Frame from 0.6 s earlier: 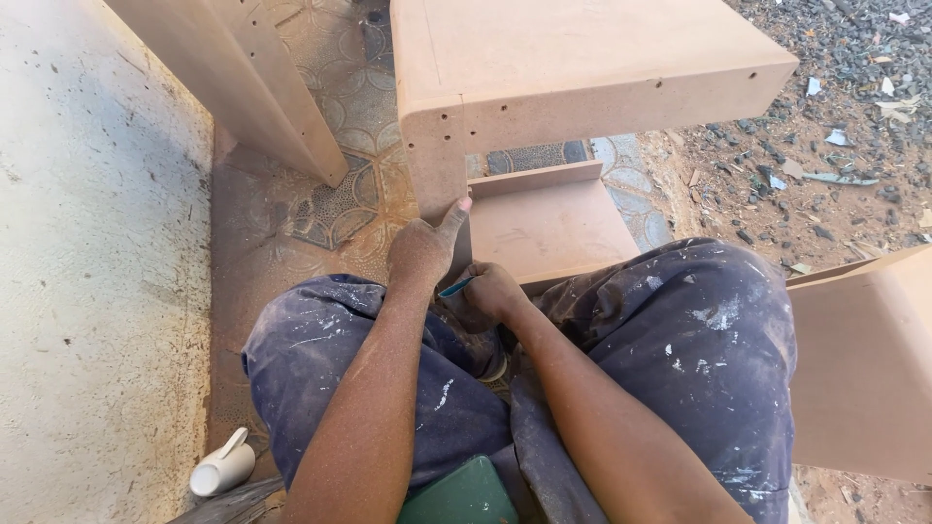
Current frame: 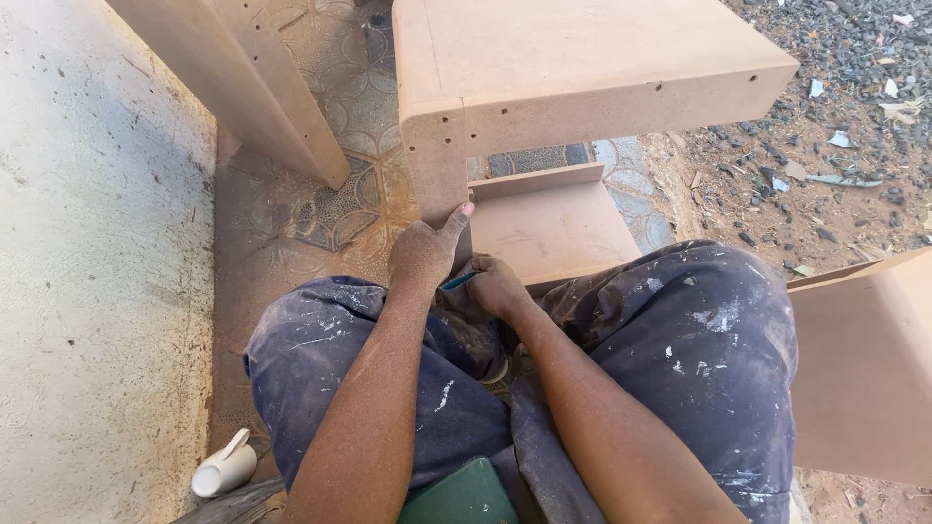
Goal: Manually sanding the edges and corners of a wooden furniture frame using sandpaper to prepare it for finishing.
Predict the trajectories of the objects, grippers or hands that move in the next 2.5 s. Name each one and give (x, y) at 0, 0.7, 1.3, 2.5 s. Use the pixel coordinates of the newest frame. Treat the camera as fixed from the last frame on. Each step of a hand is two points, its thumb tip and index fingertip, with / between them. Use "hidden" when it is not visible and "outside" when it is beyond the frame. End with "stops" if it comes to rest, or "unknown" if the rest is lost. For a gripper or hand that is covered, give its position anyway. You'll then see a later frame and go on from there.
dark sandpaper strip: (460, 262) (458, 285) (462, 285) (461, 274)
slim teal hand tool: (459, 281) (463, 255) stops
left hand: (474, 206)/(436, 244) (458, 237)/(427, 247) (454, 241)/(429, 246) (468, 199)/(434, 246)
right hand: (476, 290)/(460, 281) (477, 274)/(458, 261) (478, 272)/(459, 259) (471, 274)/(452, 264)

